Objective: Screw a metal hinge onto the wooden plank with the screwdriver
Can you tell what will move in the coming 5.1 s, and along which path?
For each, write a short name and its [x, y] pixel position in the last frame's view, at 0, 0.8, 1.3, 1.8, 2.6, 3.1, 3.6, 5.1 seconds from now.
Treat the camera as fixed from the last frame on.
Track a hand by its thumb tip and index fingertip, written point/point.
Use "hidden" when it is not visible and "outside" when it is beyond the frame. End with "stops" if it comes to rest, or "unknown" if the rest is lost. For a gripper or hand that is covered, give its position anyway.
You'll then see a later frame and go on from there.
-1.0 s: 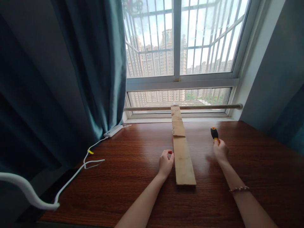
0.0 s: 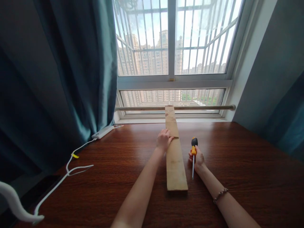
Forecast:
black and yellow screwdriver: [194, 151] [196, 149] [173, 119] [172, 120] [171, 120] [167, 121] [170, 120] [166, 121]
small wooden piece: [172, 130] [158, 134] stops
left hand: [175, 137]/[173, 134] [162, 134]/[163, 134] stops
right hand: [195, 145]/[193, 151] [199, 143]/[196, 147] [172, 118]/[175, 119] [170, 120]/[173, 121] [168, 120]/[171, 122] [167, 124]/[168, 124] [170, 119]/[173, 125] [168, 126]/[170, 124]

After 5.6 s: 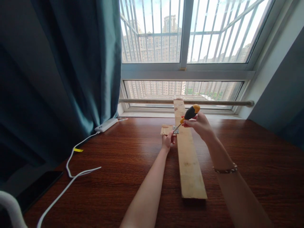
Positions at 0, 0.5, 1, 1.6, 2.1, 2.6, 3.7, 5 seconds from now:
black and yellow screwdriver: [187, 117] [187, 117] [187, 117] [190, 118] [192, 117] [204, 112] [207, 127] [201, 142]
right hand: [182, 120]/[186, 115] [184, 119]/[188, 118] [185, 118]/[189, 118] [186, 114]/[196, 112] [188, 113]/[199, 111] [201, 107]/[211, 108] [202, 118]/[210, 118] [194, 130]/[197, 128]

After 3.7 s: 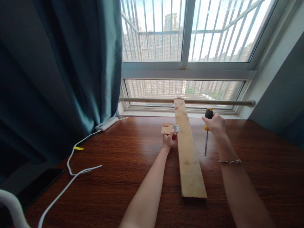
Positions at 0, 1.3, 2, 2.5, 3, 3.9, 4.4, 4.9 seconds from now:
black and yellow screwdriver: [208, 126] [201, 141] [195, 139] stops
right hand: [203, 117]/[211, 118] [194, 129]/[198, 127] [175, 126]/[176, 125] stops

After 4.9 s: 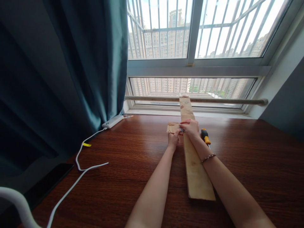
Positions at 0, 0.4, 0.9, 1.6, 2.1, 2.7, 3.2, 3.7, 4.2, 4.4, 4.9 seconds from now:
small wooden piece: [173, 128] [173, 128] [173, 128] [173, 128] [173, 128] [173, 129] [173, 129] [173, 128] [173, 128] [174, 128] [167, 131]
left hand: [180, 129]/[180, 130] [179, 129]/[181, 130] [180, 129]/[181, 131] [179, 129]/[180, 132] [179, 130]/[180, 133] [179, 130]/[181, 133] [180, 130]/[182, 136] [180, 128]/[181, 134] [180, 129]/[181, 135] [181, 130]/[182, 134] [173, 133]/[175, 137]
right hand: [181, 123]/[181, 123] [180, 125]/[181, 124] [180, 124]/[180, 124] [181, 124]/[180, 124] [182, 122]/[181, 122] [184, 128]/[185, 127] [182, 131]/[181, 129] [182, 131]/[181, 129] [181, 129]/[181, 128] [182, 127]/[182, 125] [191, 119]/[192, 119]

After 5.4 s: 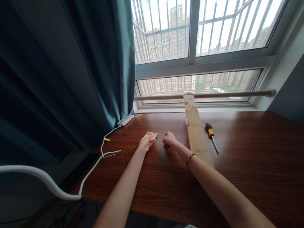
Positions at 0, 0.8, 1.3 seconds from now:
left hand: [153, 136]/[153, 138] [159, 141]/[160, 136] [156, 140]/[156, 140]
right hand: [163, 140]/[163, 135] [162, 143]/[159, 130] [161, 143]/[156, 137]

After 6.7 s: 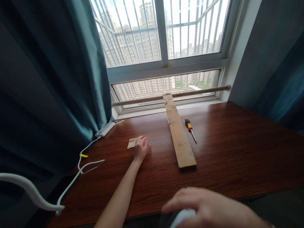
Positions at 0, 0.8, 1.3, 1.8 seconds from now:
black and yellow screwdriver: [190, 127] [189, 126] [188, 102] [183, 106]
left hand: [147, 140]/[149, 139] [168, 120]/[170, 121] stops
right hand: [186, 207]/[175, 209] [187, 124]/[190, 124] [187, 101]/[188, 102] [182, 106]/[183, 106]

